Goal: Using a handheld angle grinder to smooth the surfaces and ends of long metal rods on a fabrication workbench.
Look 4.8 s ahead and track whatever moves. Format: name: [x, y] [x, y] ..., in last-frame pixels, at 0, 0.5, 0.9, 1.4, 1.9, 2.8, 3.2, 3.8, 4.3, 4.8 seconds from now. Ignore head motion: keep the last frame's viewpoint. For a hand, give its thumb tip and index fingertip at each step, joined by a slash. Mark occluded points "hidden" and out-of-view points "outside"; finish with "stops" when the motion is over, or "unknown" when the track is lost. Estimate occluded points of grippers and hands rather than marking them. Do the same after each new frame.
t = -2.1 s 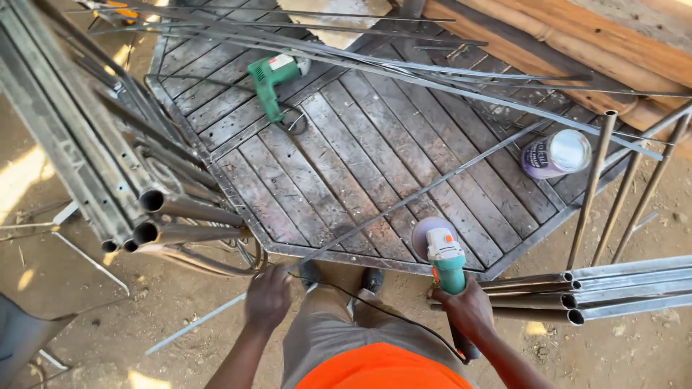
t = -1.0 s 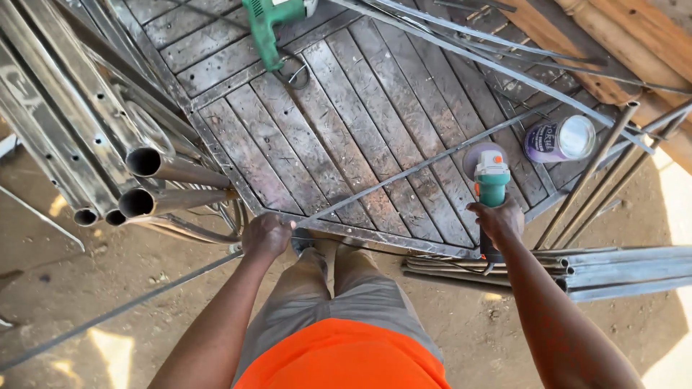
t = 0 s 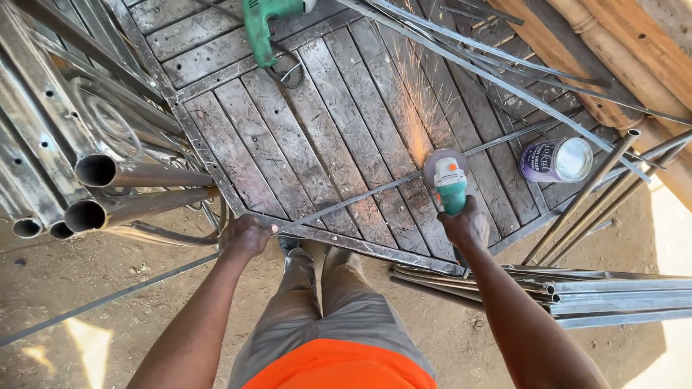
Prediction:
teal angle grinder: [451, 191] [391, 215] [380, 214] [458, 184] [432, 191] [425, 202] [428, 204] [457, 187] [475, 178] [451, 192]
right hand: [440, 216]/[457, 206] [391, 243]/[404, 228] [380, 241]/[392, 228] [444, 208]/[462, 200] [425, 216]/[439, 208] [420, 227]/[434, 217] [420, 229]/[434, 220] [447, 213]/[463, 206] [462, 203]/[481, 197] [435, 214]/[452, 208]

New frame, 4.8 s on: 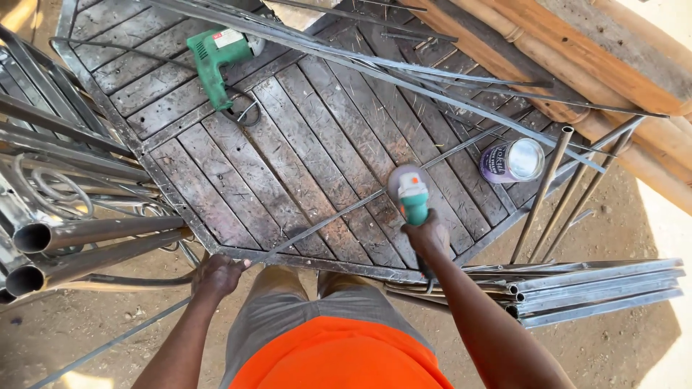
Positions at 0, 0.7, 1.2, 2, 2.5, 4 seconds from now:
teal angle grinder: [414, 204] [404, 220] [410, 214] [417, 209] [426, 201] [388, 231]
right hand: [401, 228]/[418, 220] [388, 239]/[394, 234] [392, 233]/[399, 229] [394, 227]/[404, 224] [404, 216]/[414, 215] [373, 252]/[381, 249]

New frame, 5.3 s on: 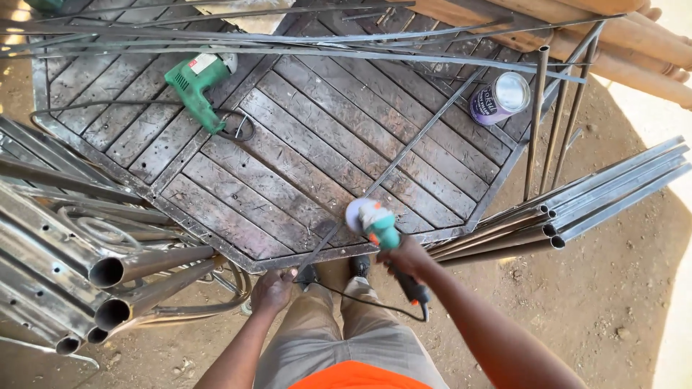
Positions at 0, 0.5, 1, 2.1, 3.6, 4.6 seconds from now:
teal angle grinder: [384, 233] [383, 255] [400, 277] [379, 234] [363, 259] [360, 257]
long flat metal rod: [328, 240] [327, 239] [314, 252] [317, 268] [298, 308] [302, 297]
left hand: [292, 275]/[289, 288] [290, 274]/[287, 283] [255, 330]/[255, 324] [231, 370]/[236, 378] outside outside/[230, 388]
right hand: [377, 261]/[384, 251] [374, 286]/[384, 273] [383, 300]/[397, 287] [378, 262]/[390, 240] [369, 288]/[381, 267] [366, 283]/[377, 261]

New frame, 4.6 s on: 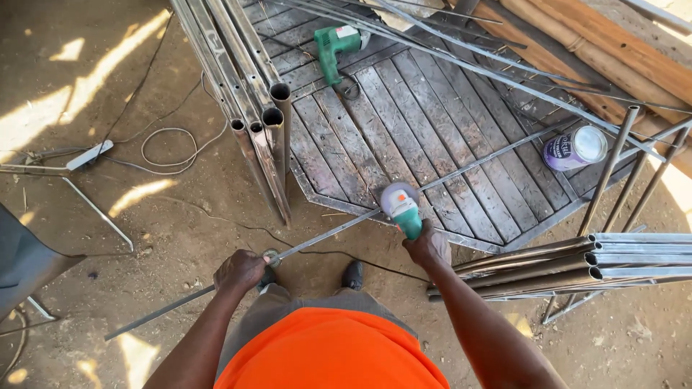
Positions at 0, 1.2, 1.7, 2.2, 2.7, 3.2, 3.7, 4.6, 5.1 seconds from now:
teal angle grinder: [408, 219] [374, 245] [339, 258] [349, 250] [435, 198] [334, 250] [425, 230] [365, 267] [337, 274]
long flat metal rod: [351, 224] [337, 231] [339, 225] [339, 228] [353, 226] [354, 230] [364, 220] [356, 212] [337, 216]
left hand: [263, 265]/[265, 269] [261, 263]/[260, 267] [258, 262]/[258, 264] [259, 263]/[263, 268] [264, 271]/[266, 278] [267, 272]/[266, 280] [266, 268]/[265, 273] [181, 278]/[174, 282] [146, 311]/[145, 318]
right hand: [405, 242]/[419, 231] [373, 272]/[384, 255] [343, 287]/[354, 267] [351, 280]/[364, 263] [431, 227]/[447, 212] [350, 273]/[354, 248] [418, 257]/[437, 243] [350, 292]/[368, 284] [322, 304]/[343, 289]

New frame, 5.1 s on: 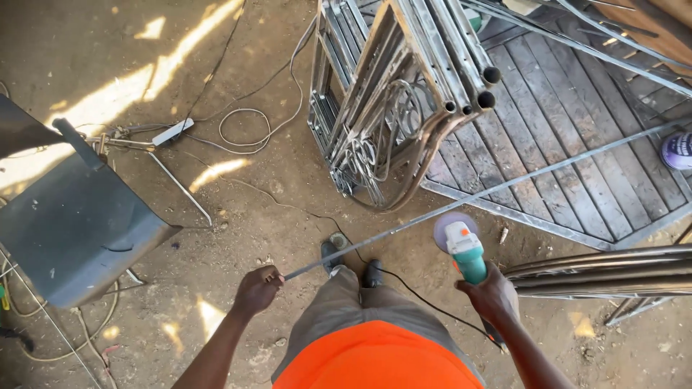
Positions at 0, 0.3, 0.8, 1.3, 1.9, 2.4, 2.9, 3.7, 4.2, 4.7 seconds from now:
teal angle grinder: [468, 257] [464, 249] [426, 265] [353, 308] [450, 254] [437, 254] [426, 258] [376, 279] [365, 287] [356, 289]
long flat metal rod: [465, 201] [474, 206] [480, 223] [470, 237] [478, 235] [475, 225] [474, 216] [468, 218] [466, 223] [466, 225]
left hand: [280, 279]/[278, 285] [276, 284]/[274, 299] [283, 294]/[286, 310] [277, 298]/[279, 312] [281, 299]/[284, 315] [279, 291]/[281, 306] [277, 285]/[279, 301] stops
right hand: [455, 284]/[472, 272] [455, 276]/[470, 262] [421, 298]/[436, 276] [362, 345]/[374, 315] [447, 288]/[463, 272] [438, 289]/[452, 268] [424, 293]/[441, 275] [382, 316]/[397, 293] [374, 326]/[387, 298] [367, 329]/[380, 300]

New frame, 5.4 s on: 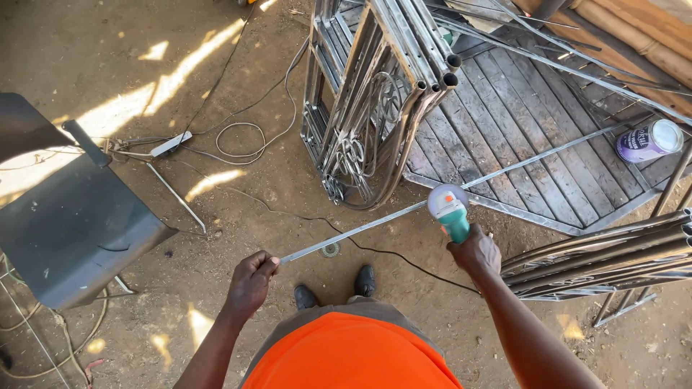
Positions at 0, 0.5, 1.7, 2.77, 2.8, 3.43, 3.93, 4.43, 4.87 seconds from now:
teal angle grinder: [453, 218] [359, 253] [359, 246] [547, 257] [554, 251] [589, 261] [612, 268] [636, 250] [608, 261]
long flat metal rod: [449, 194] [444, 189] [442, 191] [477, 170] [477, 167] [512, 162] [522, 185] [538, 163] [452, 26]
left hand: [275, 262]/[278, 275] [274, 252]/[270, 268] [270, 256]/[273, 269] [407, 205]/[404, 198] [423, 202]/[422, 193] [503, 172]/[501, 162] [504, 197]/[501, 191] [472, 212]/[466, 219] [399, 177]/[393, 162]
right hand: [449, 246]/[464, 235] [371, 281]/[381, 263] [369, 279]/[379, 258] [532, 278]/[539, 268] [540, 277]/[546, 267] unknown

